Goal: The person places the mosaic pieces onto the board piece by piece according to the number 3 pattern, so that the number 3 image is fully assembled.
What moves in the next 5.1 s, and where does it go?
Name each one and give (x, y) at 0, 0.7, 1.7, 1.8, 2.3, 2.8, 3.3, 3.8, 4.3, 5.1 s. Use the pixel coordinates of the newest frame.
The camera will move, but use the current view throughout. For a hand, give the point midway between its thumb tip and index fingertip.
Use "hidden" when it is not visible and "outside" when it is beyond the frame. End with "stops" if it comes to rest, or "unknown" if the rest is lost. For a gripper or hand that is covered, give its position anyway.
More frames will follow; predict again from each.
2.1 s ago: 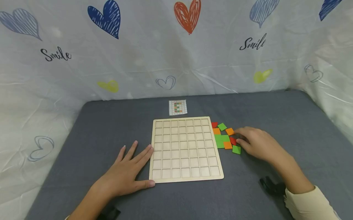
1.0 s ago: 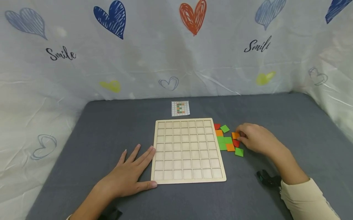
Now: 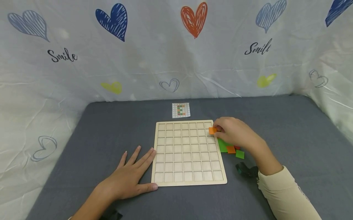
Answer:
orange square tile: (212, 130) hidden (193, 132) stops

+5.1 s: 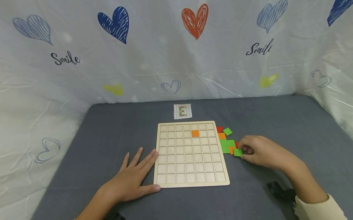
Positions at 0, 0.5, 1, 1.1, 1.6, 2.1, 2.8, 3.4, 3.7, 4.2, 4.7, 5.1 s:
green square tile: (238, 152) (229, 147) (213, 142) (212, 141) (202, 134) (192, 134) (187, 134) stops
right hand: (240, 155) (232, 152) (217, 145) (216, 143) (209, 135) (199, 134) (191, 135) (208, 124) (218, 128) (218, 129) (219, 125) (222, 128)

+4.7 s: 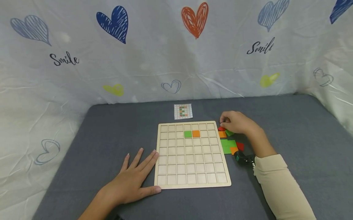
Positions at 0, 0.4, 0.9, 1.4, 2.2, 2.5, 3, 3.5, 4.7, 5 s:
red quarter-circle tile: (221, 129) (222, 127) (224, 126) (225, 128) (224, 125) (224, 124) (220, 121) (205, 127) (185, 133) (181, 134)
right hand: (220, 125) (223, 128) (227, 125) (226, 127) (225, 125) (226, 125) (222, 124) (208, 129) (188, 135) (184, 134)

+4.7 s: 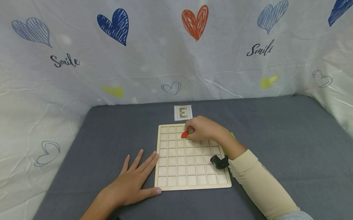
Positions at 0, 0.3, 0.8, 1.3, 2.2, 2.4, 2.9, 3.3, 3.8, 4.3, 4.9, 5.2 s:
green square tile: (233, 135) (233, 135) (233, 135) (233, 135) (233, 135) (233, 135) (233, 135) (233, 135) (232, 137) (228, 137) (218, 142) (214, 143)
right hand: (188, 136) (184, 136) (182, 136) (183, 139) (203, 142) (216, 139) (233, 136) (233, 138) (234, 138) (231, 140) (220, 143) (216, 145)

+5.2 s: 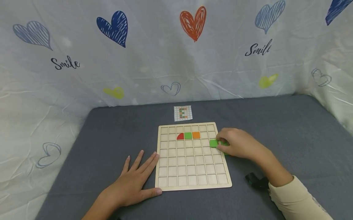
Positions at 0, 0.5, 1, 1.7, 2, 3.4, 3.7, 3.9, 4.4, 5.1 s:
green square tile: (213, 143) (206, 145) (196, 144) (183, 142) stops
right hand: (216, 145) (211, 146) (202, 146) (191, 143) (187, 144) (196, 149) (208, 149) (217, 150) (233, 155) (237, 155)

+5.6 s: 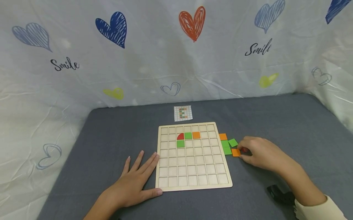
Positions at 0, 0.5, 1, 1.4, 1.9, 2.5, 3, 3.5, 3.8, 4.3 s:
orange square tile: (236, 153) (234, 153) (225, 153) (216, 152) (204, 151) (189, 152) (183, 152) stops
right hand: (238, 155) (236, 156) (227, 155) (220, 154) (208, 153) (197, 153) (191, 153) (187, 154) stops

